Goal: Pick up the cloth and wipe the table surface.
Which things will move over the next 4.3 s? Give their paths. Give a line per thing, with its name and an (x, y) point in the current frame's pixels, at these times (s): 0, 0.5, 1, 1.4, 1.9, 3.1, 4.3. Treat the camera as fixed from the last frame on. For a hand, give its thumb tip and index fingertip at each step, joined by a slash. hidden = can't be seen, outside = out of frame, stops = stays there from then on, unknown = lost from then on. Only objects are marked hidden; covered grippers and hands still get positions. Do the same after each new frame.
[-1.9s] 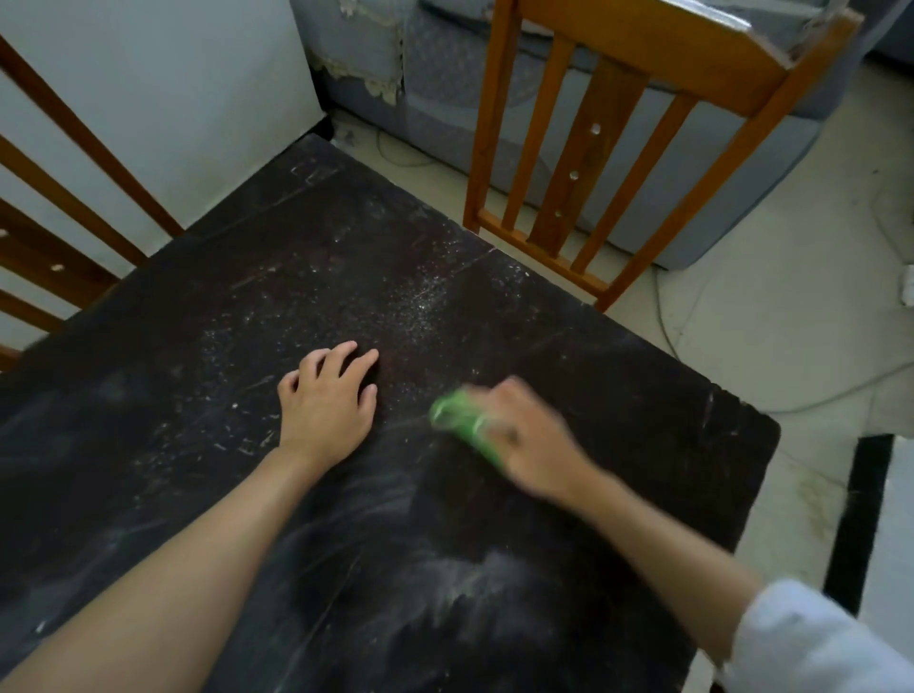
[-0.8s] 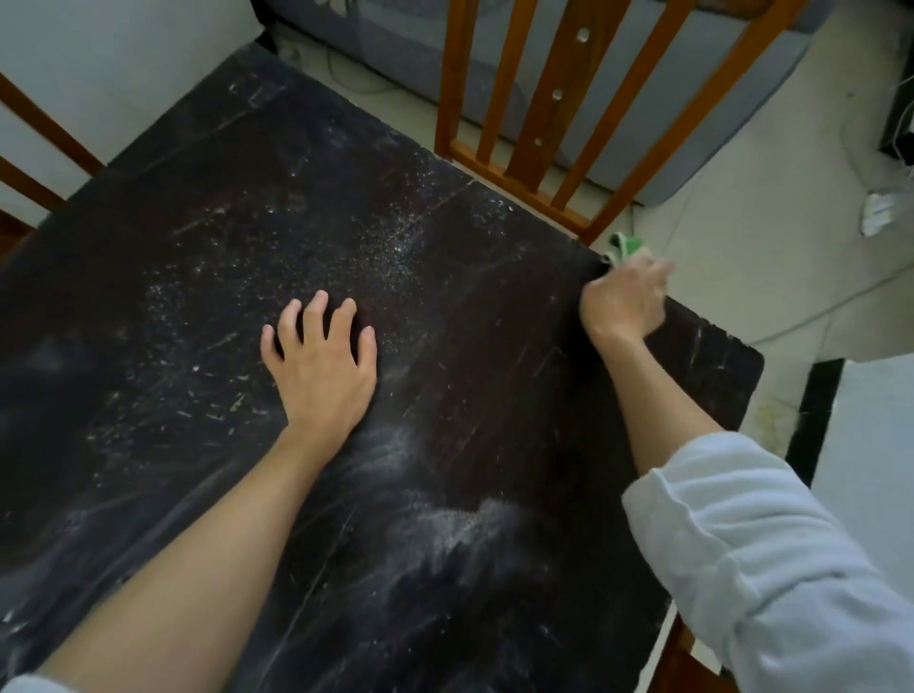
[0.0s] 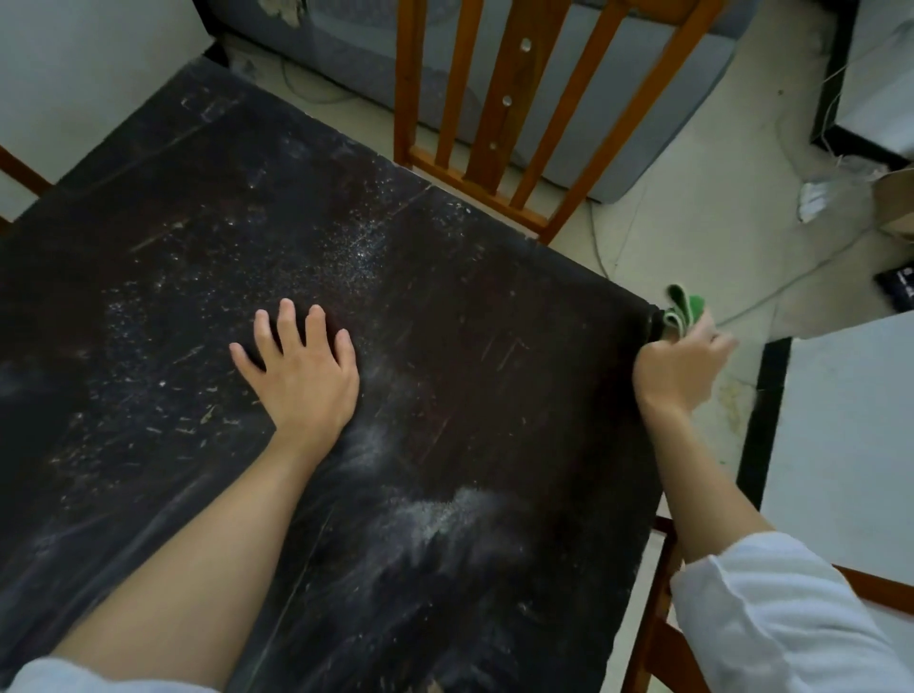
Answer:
green cloth: (683, 310) (473, 194) (320, 271) (273, 295) (251, 201) (59, 365) outside
left hand: (339, 339)/(313, 317) (312, 328)/(308, 305) (201, 305)/(187, 272) (192, 312)/(187, 278) (104, 275)/(79, 241) outside outside
right hand: (673, 337)/(698, 313) (484, 226)/(490, 180) (343, 276)/(329, 255) (316, 298)/(271, 266) (293, 222)/(273, 185) (115, 342)/(35, 320) (6, 455)/outside

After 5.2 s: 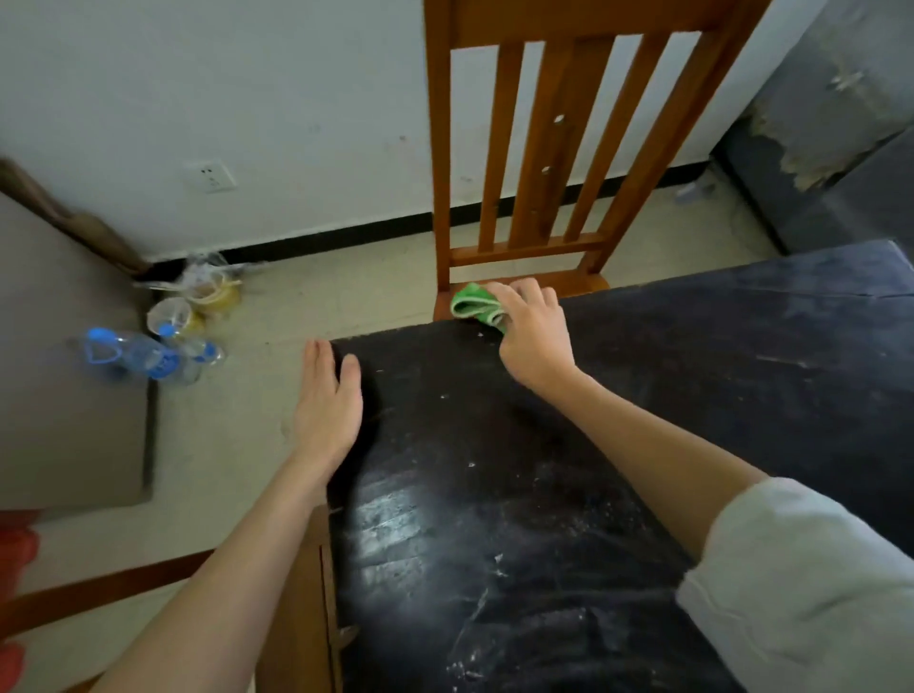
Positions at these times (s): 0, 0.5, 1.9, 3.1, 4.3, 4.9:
green cloth: (478, 304) (337, 334) (482, 645) (566, 608) (665, 683) (731, 550)
left hand: (347, 355)/(317, 332) (290, 352)/(319, 337) (335, 432)/(316, 392) (464, 442)/(450, 399) (544, 445)/(531, 402) (542, 445)/(529, 401)
right hand: (510, 324)/(485, 272) (369, 336)/(338, 293) (535, 611)/(464, 610) (622, 590)/(554, 576) (713, 650)/(646, 637) (791, 569)/(736, 529)

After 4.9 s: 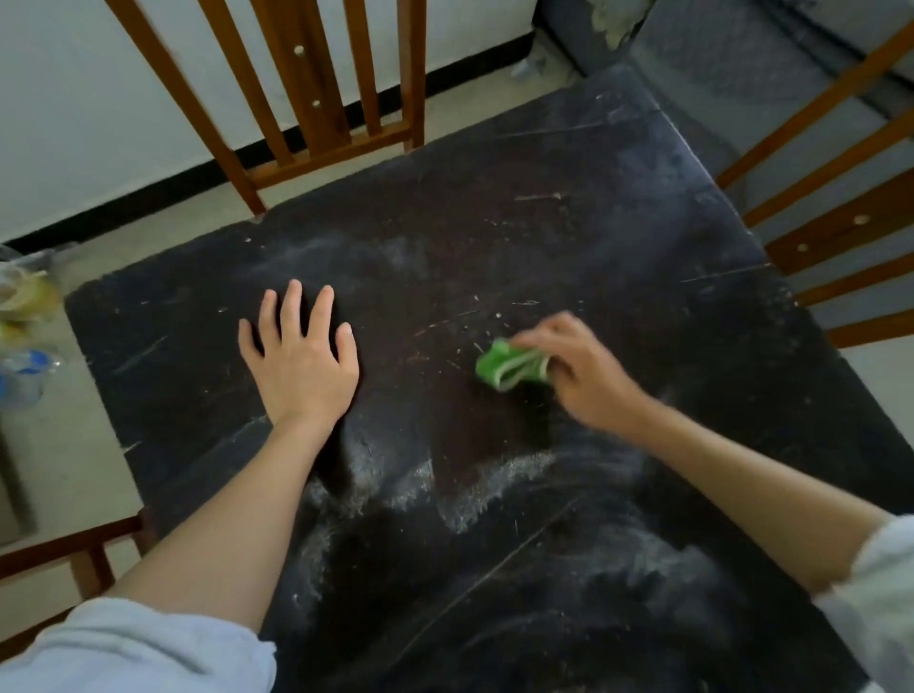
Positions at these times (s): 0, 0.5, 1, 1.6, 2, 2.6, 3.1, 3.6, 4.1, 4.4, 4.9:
green cloth: (511, 366) (545, 438) (562, 489) (610, 473) (586, 430) (711, 335) (662, 386) (589, 352) (517, 318) (468, 319) (347, 461)
left hand: (338, 328)/(321, 292) (338, 327)/(323, 291) (493, 386)/(488, 338) (522, 391)/(515, 350) (523, 392)/(510, 355) (560, 380)/(552, 342) (521, 394)/(515, 355) (419, 403)/(403, 361) (329, 421)/(314, 380) (322, 419)/(314, 381) (264, 445)/(255, 402)
right hand: (553, 364)/(513, 348) (581, 424)/(540, 406) (606, 484)/(563, 456) (633, 480)/(601, 453) (627, 441)/(595, 401) (736, 372)/(739, 323) (693, 418)/(681, 374) (616, 386)/(614, 344) (552, 356)/(538, 304) (511, 339)/(488, 295) (397, 449)/(346, 424)

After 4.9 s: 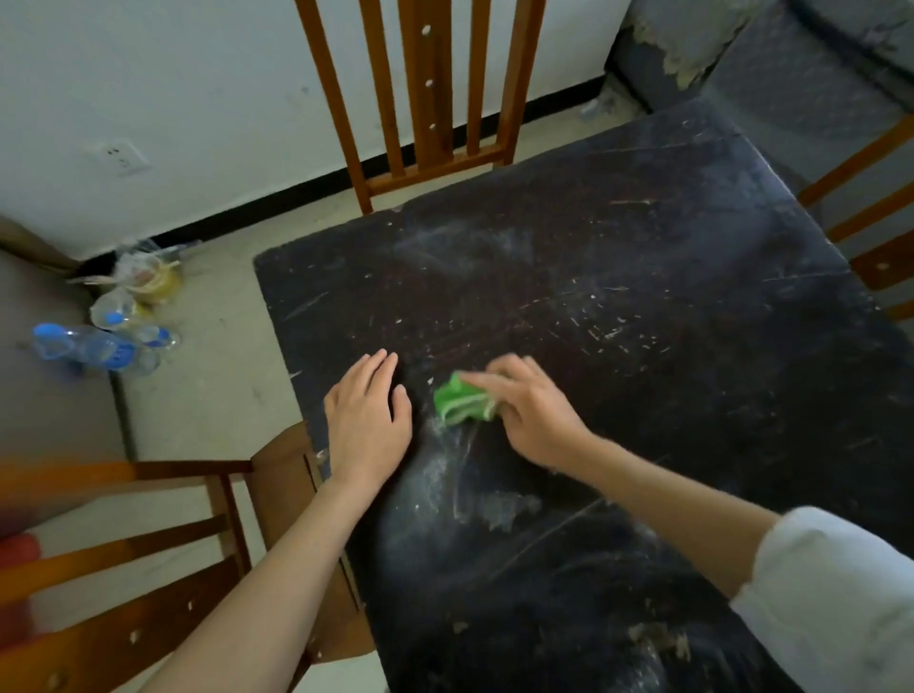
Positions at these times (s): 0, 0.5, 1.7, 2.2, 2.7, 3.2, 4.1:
green cloth: (464, 400) (424, 482) (393, 504) (449, 511) (497, 478) (552, 444) (579, 609)
left hand: (398, 381)/(389, 349) (332, 426)/(317, 392) (343, 497)/(326, 449) (378, 530)/(369, 483) (402, 521)/(376, 475) (473, 513)/(450, 464) (469, 510)/(450, 464)
right hand: (506, 393)/(465, 370) (464, 453)/(414, 455) (437, 485)/(386, 480) (495, 490)/(442, 486) (541, 461)/(496, 448) (600, 435)/(554, 415) (611, 578)/(566, 568)

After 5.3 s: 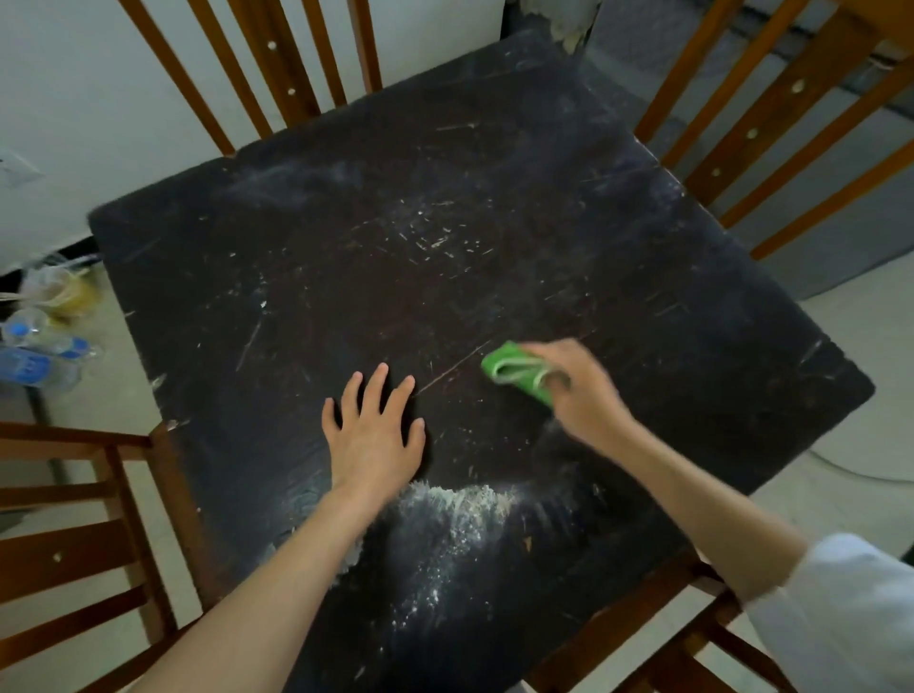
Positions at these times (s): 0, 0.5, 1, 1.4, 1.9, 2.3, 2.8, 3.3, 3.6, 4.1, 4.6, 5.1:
green cloth: (520, 370) (506, 385) (540, 412) (517, 510) (522, 533) (578, 516) (496, 583) (434, 627) (623, 496) (606, 490) (626, 452) (604, 406)
left hand: (419, 413)/(406, 370) (419, 413)/(406, 381) (420, 411)/(405, 379) (420, 412)/(406, 377) (412, 403)/(406, 372) (381, 435)/(371, 398) (291, 480)/(280, 440) (273, 489)/(273, 451) (274, 491)/(273, 451) (282, 488)/(276, 454) (352, 461)/(343, 423) (369, 456)/(360, 419)
right hand: (539, 372)/(512, 349) (516, 390)/(491, 368) (576, 422)/(545, 391) (552, 503)/(520, 476) (555, 542)/(537, 495) (591, 555)/(605, 503) (505, 624)/(517, 565) (443, 647)/(454, 585) (621, 522)/(652, 487) (610, 510)/(630, 472) (638, 468)/(654, 431) (615, 425)/(622, 393)

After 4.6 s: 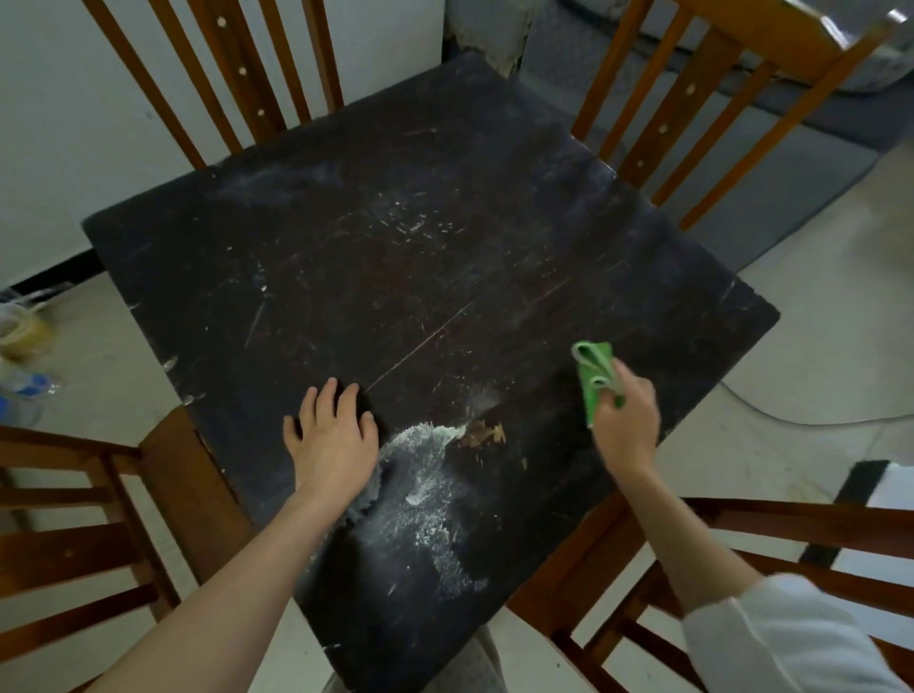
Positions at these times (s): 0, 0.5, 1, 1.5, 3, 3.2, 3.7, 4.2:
green cloth: (596, 376) (573, 343) (521, 338) (478, 345) (567, 449) (499, 506) (520, 475) (541, 416)
left hand: (364, 408)/(350, 381) (377, 405)/(365, 379) (375, 410)/(365, 378) (360, 401)/(364, 378) (397, 413)/(391, 389) (341, 443)/(335, 416) (292, 487)/(281, 456) (291, 484)/(281, 457)
right hand: (606, 385)/(615, 355) (583, 356)/(586, 331) (539, 352)/(541, 324) (502, 363)/(490, 345) (583, 476)/(587, 439) (518, 527)/(514, 488) (532, 492)/(538, 455) (546, 432)/(550, 404)

